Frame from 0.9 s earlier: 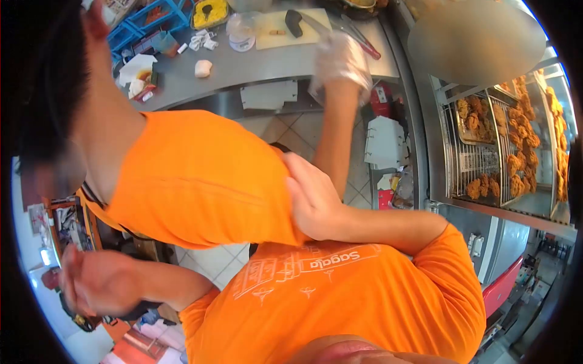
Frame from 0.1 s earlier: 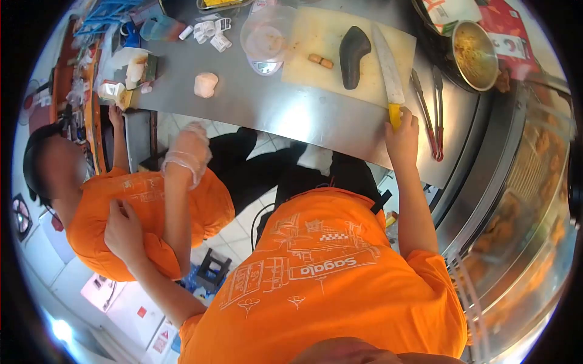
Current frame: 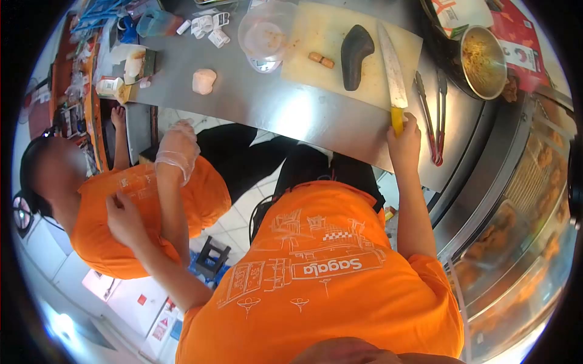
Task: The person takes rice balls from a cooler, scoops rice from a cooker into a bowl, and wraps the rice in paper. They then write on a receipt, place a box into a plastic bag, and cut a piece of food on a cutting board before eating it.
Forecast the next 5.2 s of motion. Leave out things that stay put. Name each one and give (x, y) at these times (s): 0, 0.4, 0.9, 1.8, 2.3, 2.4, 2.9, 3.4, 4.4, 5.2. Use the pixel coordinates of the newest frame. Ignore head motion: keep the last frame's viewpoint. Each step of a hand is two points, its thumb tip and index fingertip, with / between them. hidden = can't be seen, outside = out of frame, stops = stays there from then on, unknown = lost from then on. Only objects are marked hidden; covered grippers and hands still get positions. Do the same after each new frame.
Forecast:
yellow-handled knife: (394, 77) (394, 97) (330, 98) (336, 98) (399, 107) (417, 94) (386, 57) (386, 57) hidden hidden
small fried food roll with dark band: (321, 60) (321, 60) (320, 58) (317, 55) (316, 60) (317, 61) (315, 66) (297, 82) (292, 268) (205, 298)
left hand: (120, 191)/(119, 195) (304, 80)/(307, 75) (302, 72)/(305, 52) (303, 72)/(308, 49) (306, 74)/(306, 57) (307, 74)/(308, 59) (310, 75)/(308, 63) (290, 89)/(286, 80) (293, 270)/(293, 272) (206, 301)/(207, 300)
right hand: (393, 128)/(406, 116) (395, 151)/(400, 146) (341, 153)/(343, 152) (341, 149)/(349, 147) (383, 151)/(385, 148) (398, 140)/(402, 140) (342, 66)/(341, 57) (327, 58)/(329, 54) (282, 226)/(282, 219) (202, 299)/(203, 298)

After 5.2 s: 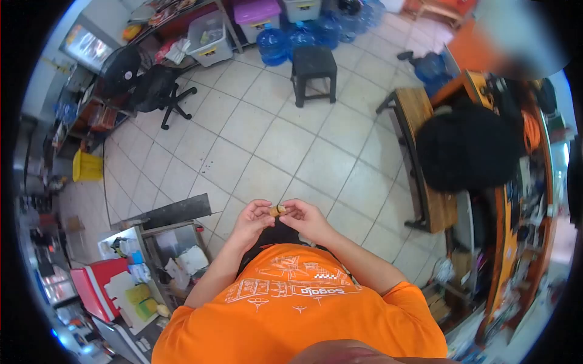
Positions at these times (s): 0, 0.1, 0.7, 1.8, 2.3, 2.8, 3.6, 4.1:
small fried food roll with dark band: (277, 210) (275, 177) (243, 35) (163, 49) (207, 31) (210, 40) (325, 95) (375, 170)
left hand: (271, 217)/(269, 203) (270, 187)/(265, 170) (229, 106)/(226, 110) (245, 35)/(248, 37) (235, 13)/(235, 15) (209, 35)/(214, 38) (321, 89)/(328, 92) (373, 166)/(374, 165)
right hand: (283, 221)/(281, 206) (278, 185)/(276, 174) (243, 38)/(243, 35) (165, 45)/(163, 52) (205, 28)/(207, 33) (208, 39)/(211, 43) (208, 142)/(208, 145) (253, 205)/(252, 204)

